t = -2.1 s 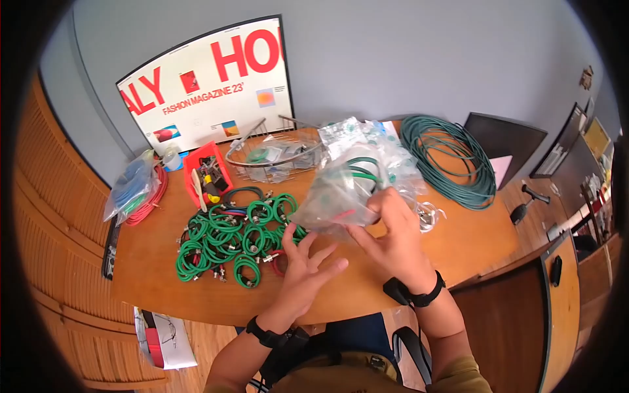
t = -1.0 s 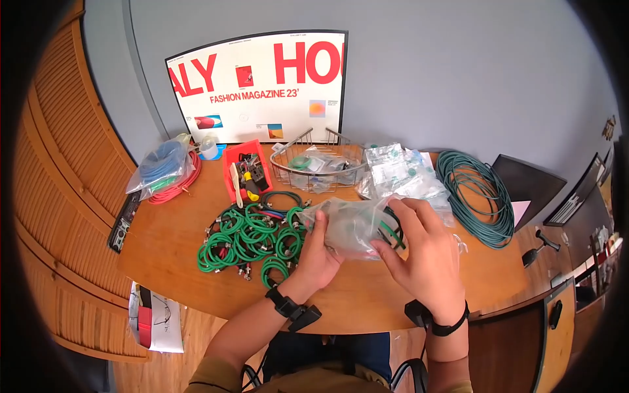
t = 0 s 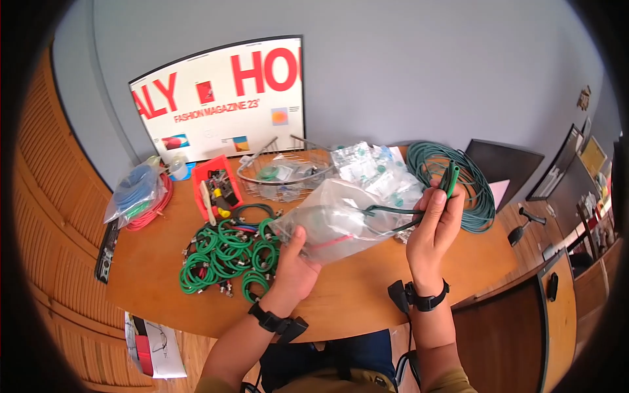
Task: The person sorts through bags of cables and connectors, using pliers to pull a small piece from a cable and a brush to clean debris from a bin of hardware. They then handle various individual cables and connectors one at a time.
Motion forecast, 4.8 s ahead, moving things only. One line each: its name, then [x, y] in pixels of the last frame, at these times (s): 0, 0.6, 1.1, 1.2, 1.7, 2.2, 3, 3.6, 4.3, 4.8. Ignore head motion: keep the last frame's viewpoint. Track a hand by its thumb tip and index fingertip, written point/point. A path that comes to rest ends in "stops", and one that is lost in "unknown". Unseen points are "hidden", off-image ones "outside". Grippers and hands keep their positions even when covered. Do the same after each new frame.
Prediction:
large translucent plastic bag: [329, 221] [296, 211] [320, 249] [324, 248] [323, 247] [330, 245] [332, 233] [311, 235] [292, 233] [287, 237]
short dark green cable: [408, 211] [364, 280] [374, 302] stops
short bright green cable: [452, 180] [355, 245] hidden hidden hidden hidden [378, 246] stops
short red cable: [329, 243] [287, 235] hidden hidden hidden hidden [322, 252] [308, 252] [287, 254] hidden
roll of white tape: hidden hidden hidden hidden hidden hidden [334, 224] [315, 225] [301, 225] [293, 230]
small connector packet with white label: hidden hidden hidden hidden hidden [394, 232] [388, 260] [374, 254] [360, 241] [357, 238]
left hand: [295, 226]/[313, 214] [252, 225]/[285, 211] [266, 230]/[300, 217] [277, 234]/[304, 219] [297, 237]/[310, 221] [276, 227]/[300, 215] [308, 237]/[337, 232] [287, 239]/[302, 226] [277, 235]/[297, 221] [274, 239]/[307, 224]
right hand: [437, 189]/[429, 182] [362, 252]/[364, 244] [382, 243]/[383, 236] [379, 276]/[375, 270] [353, 264]/[353, 246] [378, 249]/[385, 240] [397, 267]/[400, 251] [382, 261]/[384, 250] [374, 257]/[370, 246] [371, 258]/[368, 250]

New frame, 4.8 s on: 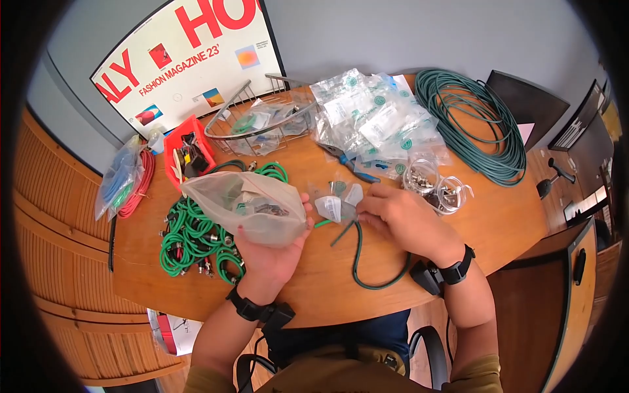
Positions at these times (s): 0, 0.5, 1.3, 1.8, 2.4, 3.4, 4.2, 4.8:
large translucent plastic bag: [251, 206] [266, 212] [331, 218] [320, 212] [324, 204] [245, 189] [321, 199] [333, 206]
roll of white tape: [258, 196] [287, 197] [345, 197] [371, 192] [402, 164] [355, 174] hidden hidden
small connector packet with white label: [336, 204] [295, 181] stops
clear parts bag with green print: hidden hidden hidden hidden [375, 188] [249, 181] [347, 185] [351, 177]
left hand: [230, 212]/[278, 184] [228, 209]/[273, 189] [311, 210]/[319, 190] [278, 195]/[299, 186] [280, 198]/[292, 190] [237, 203]/[271, 183] [275, 194]/[308, 178] [298, 220]/[263, 178]
right hand: [366, 226]/[362, 214] [366, 206]/[359, 196] [381, 226]/[375, 200] [370, 215]/[384, 198] [425, 190]/[429, 174] [365, 194]/[379, 182] [376, 246]/[393, 165] [367, 211]/[373, 172]

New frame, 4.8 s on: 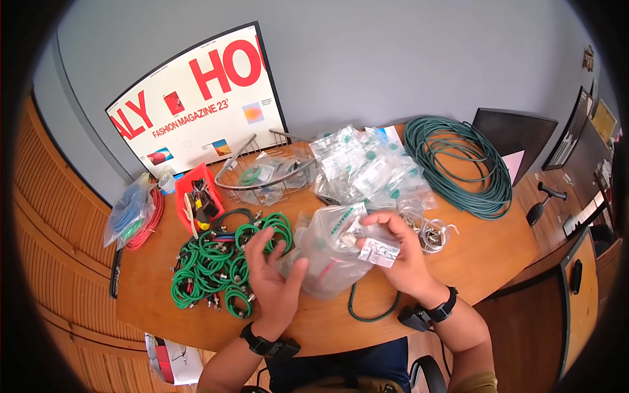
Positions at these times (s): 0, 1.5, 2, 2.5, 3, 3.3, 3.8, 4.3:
large translucent plastic bag: [329, 251] [295, 250] [283, 252] [283, 254] [332, 271] [329, 264] [326, 266] [318, 263]
clear packet with barcode label: [378, 248] [384, 214] [363, 223] [354, 243] hidden hidden hidden hidden
clear parts bag with green print: [344, 226] [290, 241] [278, 241] [278, 245] [340, 265] [352, 243] [366, 238] [383, 222]
left hand: [301, 261]/[271, 227] [314, 270]/[282, 236] [301, 267]/[260, 236] [301, 269]/[252, 237] [339, 291]/[327, 246] [333, 287]/[314, 242] [336, 285]/[312, 240] [328, 281]/[306, 251]
right hand: [358, 254]/[362, 221] [418, 202]/[393, 204] [367, 233]/[380, 193] [359, 243]/[356, 236] [347, 274]/[337, 251] [362, 249]/[357, 232] [377, 240]/[369, 217] [390, 215]/[398, 197]

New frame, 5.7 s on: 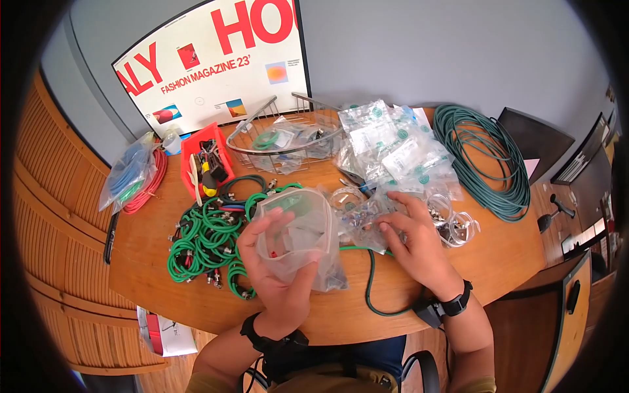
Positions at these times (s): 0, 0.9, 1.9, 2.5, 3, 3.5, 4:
large translucent plastic bag: [298, 239] [309, 237] [290, 239] [294, 247] [346, 262] [380, 279] [384, 269]
clear parts bag with green print: [369, 218] [365, 212] [359, 214] [359, 219] [352, 211] stops
left hand: [310, 261]/[268, 218] [320, 259]/[284, 216] [302, 260]/[254, 219] [302, 272]/[249, 220] [357, 287]/[309, 237] [391, 327]/[350, 227] [368, 287]/[352, 235]
right hand: [388, 228]/[383, 220] [391, 225]/[392, 215] [404, 224]/[391, 212] [404, 225]/[392, 209] [416, 225]/[403, 212] [420, 243]/[416, 230] [418, 287]/[423, 276]

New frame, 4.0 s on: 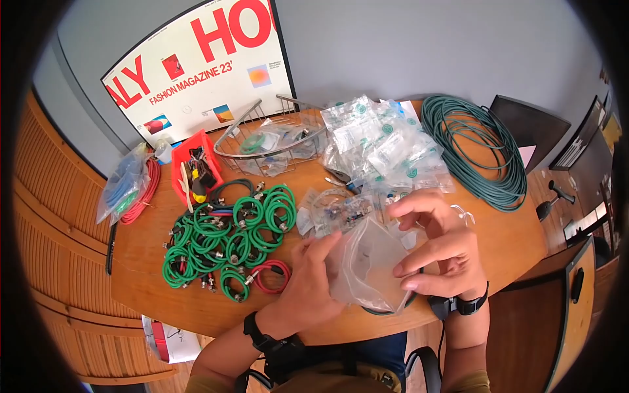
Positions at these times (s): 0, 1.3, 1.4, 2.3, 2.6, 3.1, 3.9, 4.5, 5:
large translucent plastic bag: [371, 267] [362, 248] [359, 248] [347, 254] [329, 290] [317, 302] [313, 231] [352, 276] [320, 241]
short red cable: hidden hidden hidden [337, 247] [311, 277] [307, 295] hidden hidden [307, 254]
small frosted plastic bag: hidden [394, 233] [390, 237] [440, 188] [416, 194] [355, 205] [358, 200] stops
left hand: [357, 286]/[335, 235] [352, 281]/[320, 215] [351, 281]/[321, 215] [350, 282]/[302, 220] [322, 299]/[310, 252] [323, 313]/[286, 247] [339, 306]/[250, 217] [336, 259]/[328, 218] [288, 241]/[318, 223]
right hand: [401, 287]/[404, 275] [391, 234]/[394, 221] [381, 243]/[383, 230] [461, 191]/[445, 189] [424, 205]/[422, 198] [368, 238]/[369, 209] [341, 278]/[343, 231] [359, 255]/[356, 229] [367, 264]/[364, 215]

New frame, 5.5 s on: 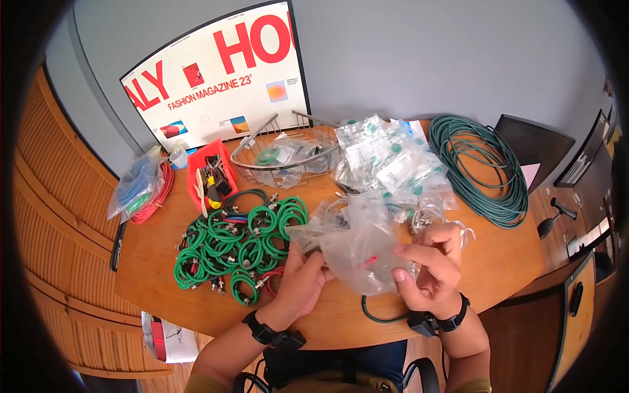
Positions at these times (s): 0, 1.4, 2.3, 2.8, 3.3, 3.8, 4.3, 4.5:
large translucent plastic bag: [356, 251] [311, 264] [341, 249] [353, 213] [356, 213] [351, 224] [325, 253] [318, 261]
short red cable: [370, 261] [421, 227] [377, 255] [387, 213] [397, 208] [396, 221] [360, 262] [359, 286]
left hand: [327, 251]/[317, 224] [288, 234]/[309, 227] [300, 234]/[315, 220] [326, 247]/[322, 219] [324, 244]/[316, 219] [287, 237]/[305, 215] [294, 225]/[312, 213] [285, 223]/[315, 220]
right hand: [395, 265]/[400, 249] [464, 228]/[428, 230] [406, 264]/[407, 251] [406, 227]/[402, 221] [410, 214]/[402, 218] [428, 232]/[416, 233] [385, 286]/[389, 266] [387, 295]/[394, 276]

